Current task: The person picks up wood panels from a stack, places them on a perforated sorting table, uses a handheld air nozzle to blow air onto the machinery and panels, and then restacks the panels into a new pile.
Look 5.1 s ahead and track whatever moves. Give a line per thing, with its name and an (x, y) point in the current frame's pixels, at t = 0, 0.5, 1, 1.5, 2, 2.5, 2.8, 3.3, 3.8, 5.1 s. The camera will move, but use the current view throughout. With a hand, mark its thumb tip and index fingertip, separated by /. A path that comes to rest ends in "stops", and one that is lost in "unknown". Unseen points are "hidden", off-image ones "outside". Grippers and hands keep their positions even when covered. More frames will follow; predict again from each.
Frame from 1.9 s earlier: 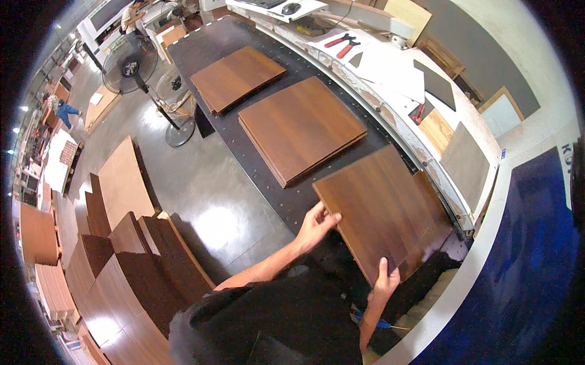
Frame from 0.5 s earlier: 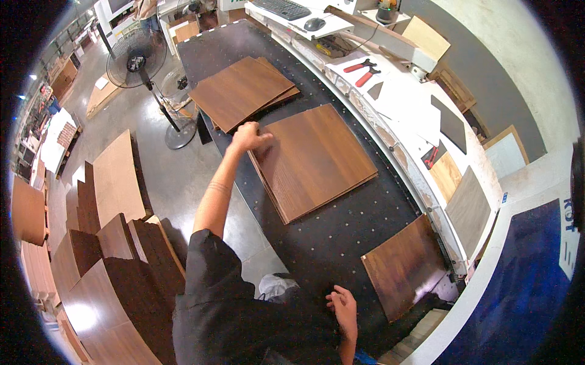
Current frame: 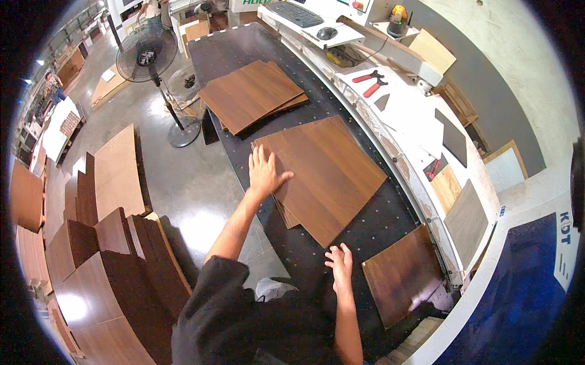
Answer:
brown wood-grain panel: (320, 177) (341, 219) (345, 235) (345, 235) (341, 237) (343, 235) (345, 243) (362, 267) (357, 273) (367, 269)
left hand: (291, 175)/(271, 153) (297, 227)/(283, 221) (306, 227)/(294, 226) (306, 221)/(298, 223) (301, 223)/(292, 229) (302, 224)/(292, 231) (303, 234)/(292, 240) (332, 251)/(322, 252) (329, 254)/(321, 255) (335, 251)/(335, 240)
right hand: (334, 248)/(339, 244) (362, 272)/(361, 270) (368, 276)/(362, 282) (371, 275)/(368, 280) (366, 277)/(360, 281) (372, 278)/(365, 281) (371, 290)/(368, 288) (371, 315)/(371, 314) (368, 316)/(367, 317) (376, 312)/(371, 313)

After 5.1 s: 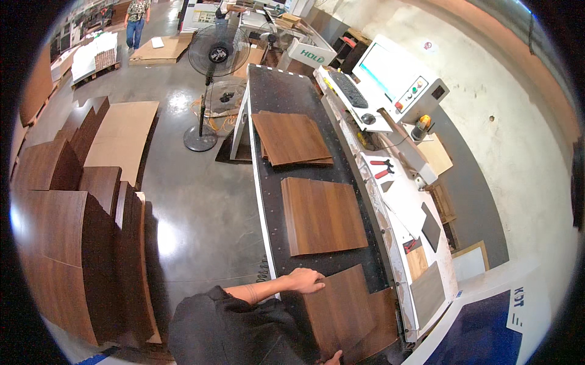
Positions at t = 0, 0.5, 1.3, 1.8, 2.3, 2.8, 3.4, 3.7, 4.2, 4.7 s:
brown wood-grain panel: (340, 310) (342, 316) (355, 322) (368, 332) (373, 348) stops
left hand: (323, 285)/(322, 279) (325, 288)/(322, 285) (321, 304)/(331, 291) (332, 323)/(353, 310) (346, 349)/(364, 332) (347, 348)/(365, 333) (347, 347)/(358, 337) (345, 344)/(353, 338) stops
right hand: (341, 348)/(333, 351) (331, 355)/(328, 357) (324, 358)/outside (339, 352)/outside (348, 364)/outside outside (354, 362)/outside (346, 352)/outside stops

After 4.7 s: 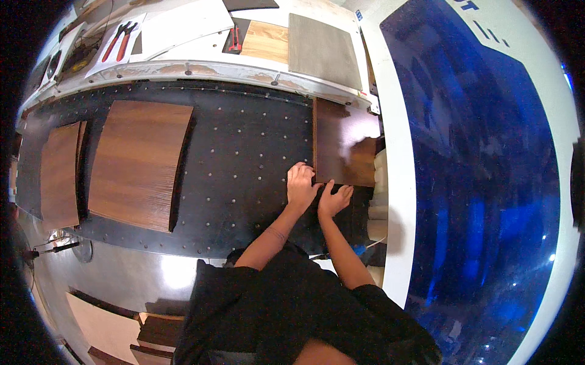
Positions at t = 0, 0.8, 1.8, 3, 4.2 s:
left hand: (319, 183)/(314, 172) (326, 182)/(318, 175) (260, 214)/(263, 201) (205, 268)/(198, 269) (70, 257)/(69, 251)
right hand: (331, 180)/(349, 184) (300, 268)/(299, 260) outside (268, 293)/(268, 285) (98, 237)/(100, 218)

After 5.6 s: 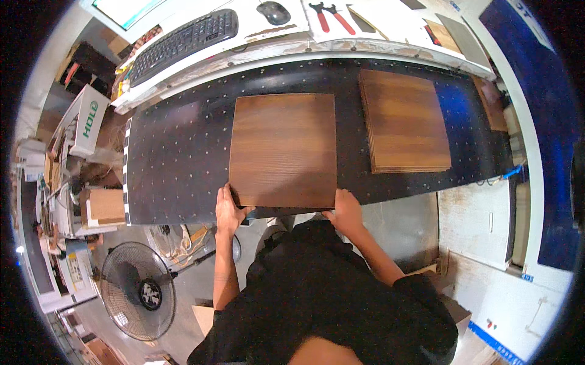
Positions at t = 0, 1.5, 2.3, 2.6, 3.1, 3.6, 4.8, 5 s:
stack of brown wood panels: (283, 151) (282, 150) (285, 162) (292, 183) (290, 182) (266, 156) (251, 179) (253, 179)
left hand: (251, 208)/(230, 184) (247, 187)/(236, 173) (248, 155)/(245, 150) (254, 174)/(249, 163) (255, 153)/(252, 155) (193, 166)/(197, 147) (138, 182)/(143, 157) (139, 183)/(147, 156)
right hand: (325, 213)/(336, 195) (321, 191)/(334, 174) (317, 175)/(341, 161) (324, 205)/(342, 207) (325, 210)/(329, 214) (312, 185)/(332, 162) (292, 200)/(335, 171) (294, 199)/(335, 171)

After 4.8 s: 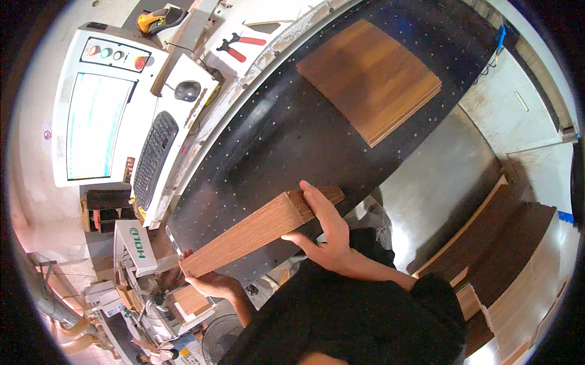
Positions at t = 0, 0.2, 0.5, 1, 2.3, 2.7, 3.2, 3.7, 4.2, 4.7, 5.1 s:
stack of brown wood panels: (261, 230) (261, 229) (257, 232) (270, 212) (273, 297) outside outside outside outside outside outside
left hand: (185, 277)/(181, 257) (186, 277)/(182, 255) (188, 278)/(185, 257) (259, 238)/(237, 238) (305, 329)/(295, 344) outside outside outside outside outside outside
right hand: (290, 234)/(306, 191) (290, 233)/(305, 191) (294, 231)/(308, 188) (317, 211)/(326, 174) (272, 211)/(271, 228) (277, 364)/(262, 348) outside outside outside outside outside

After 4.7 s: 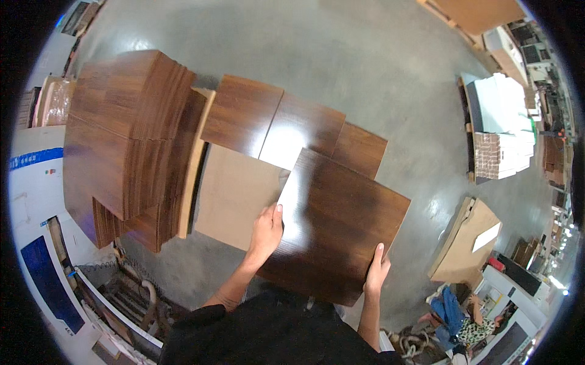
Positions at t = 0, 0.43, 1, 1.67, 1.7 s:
stack of brown wood panels: (334, 226) (323, 157) (313, 142) (307, 134) (307, 134)
left hand: (278, 207)/(279, 209) (281, 143)/(282, 153) (280, 139)/(271, 134) (267, 154)/(266, 158) (265, 154)/(264, 158)
right hand: (381, 244)/(372, 245) (361, 165)/(355, 173) (348, 143)/(347, 151) (343, 134)/(348, 138) (342, 133)/(346, 137)

